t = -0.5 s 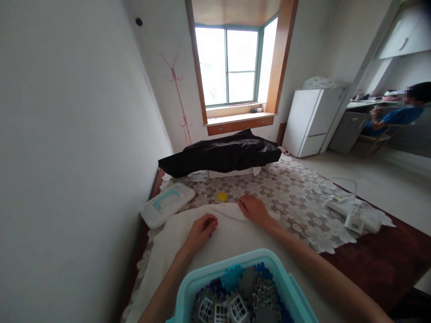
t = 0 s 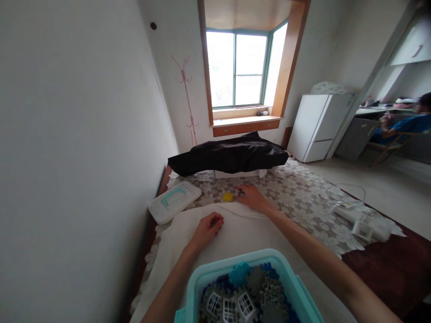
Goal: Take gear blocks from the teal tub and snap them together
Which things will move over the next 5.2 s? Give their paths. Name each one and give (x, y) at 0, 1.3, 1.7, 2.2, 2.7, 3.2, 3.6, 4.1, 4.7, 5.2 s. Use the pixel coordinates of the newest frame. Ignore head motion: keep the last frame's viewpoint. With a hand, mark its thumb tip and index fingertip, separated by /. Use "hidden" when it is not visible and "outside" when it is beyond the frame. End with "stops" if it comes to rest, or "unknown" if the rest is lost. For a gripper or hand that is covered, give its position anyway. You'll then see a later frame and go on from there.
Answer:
grey open-frame gear block: hidden hidden hidden hidden hidden hidden (270, 281) (270, 280) (270, 269) (245, 228)
grey gear block with white window: (240, 193) (267, 310) stops
right hand: (238, 197)/(237, 191) (261, 208)/(255, 208) (262, 205)/(258, 200) (264, 198)/(262, 196) (267, 206)/(268, 205) (272, 211)/(268, 212) (246, 226)/(240, 215) (279, 298)/(279, 291) (277, 271)/(280, 268) (251, 229)/(251, 225)

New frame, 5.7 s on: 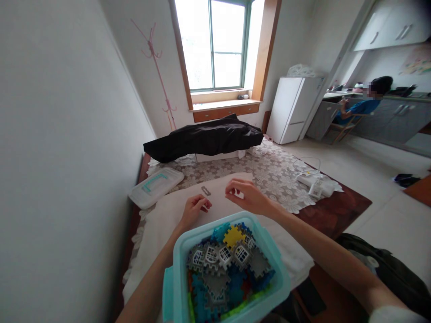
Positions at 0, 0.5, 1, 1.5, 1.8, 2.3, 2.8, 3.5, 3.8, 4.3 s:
grey open-frame gear block: (206, 190) (210, 184) (210, 184) (210, 184) (210, 184) (210, 184) (208, 184) (211, 183) (209, 184) (206, 184)
left hand: (208, 198)/(208, 205) (212, 201)/(207, 210) (212, 201)/(208, 211) (212, 201)/(209, 210) (212, 202)/(209, 210) (213, 202)/(210, 211) (213, 202)/(211, 211) (211, 200)/(210, 202) (207, 200)/(206, 196) (206, 186)/(206, 185)
right hand: (226, 197)/(227, 199) (252, 243)/(252, 243) (248, 245)/(252, 245) (247, 238)/(251, 244) (248, 241)/(249, 243) (249, 219)/(251, 222) (215, 181)/(213, 182) (214, 187)/(210, 181) (212, 189)/(208, 185) (208, 187)/(206, 184)

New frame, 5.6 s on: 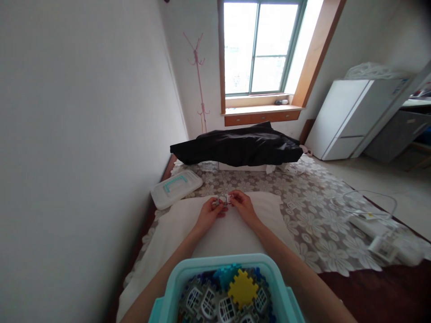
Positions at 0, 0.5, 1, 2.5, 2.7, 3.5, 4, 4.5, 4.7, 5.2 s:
left hand: (226, 204)/(221, 203) (224, 203)/(220, 201) (222, 204)/(217, 196) (224, 207)/(220, 198) (224, 208)/(220, 199) (225, 210)/(222, 195) (224, 210)/(220, 197) (223, 205)/(219, 196) (225, 204)/(221, 196) (219, 198)/(214, 198)

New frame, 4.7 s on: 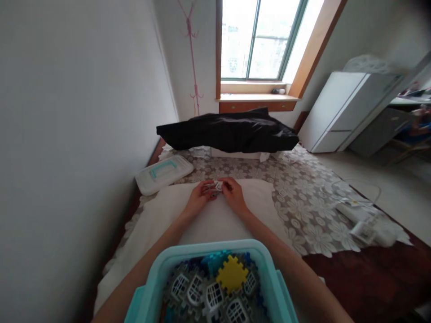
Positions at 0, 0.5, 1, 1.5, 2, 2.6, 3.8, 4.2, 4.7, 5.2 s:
grey open-frame gear block: (212, 188) (202, 186) (207, 186) (203, 188) (203, 187) (205, 189) stops
left hand: (213, 191)/(210, 183) (207, 184)/(202, 184) (210, 186)/(209, 180) (206, 184)/(200, 185) (205, 185)/(199, 182) (207, 185)/(203, 182) (210, 189)/(208, 181) stops
right hand: (219, 184)/(214, 179) (216, 185)/(213, 182) (215, 185)/(209, 185) (216, 188)/(213, 182) (215, 189)/(214, 188) (217, 184)/(217, 184) stops

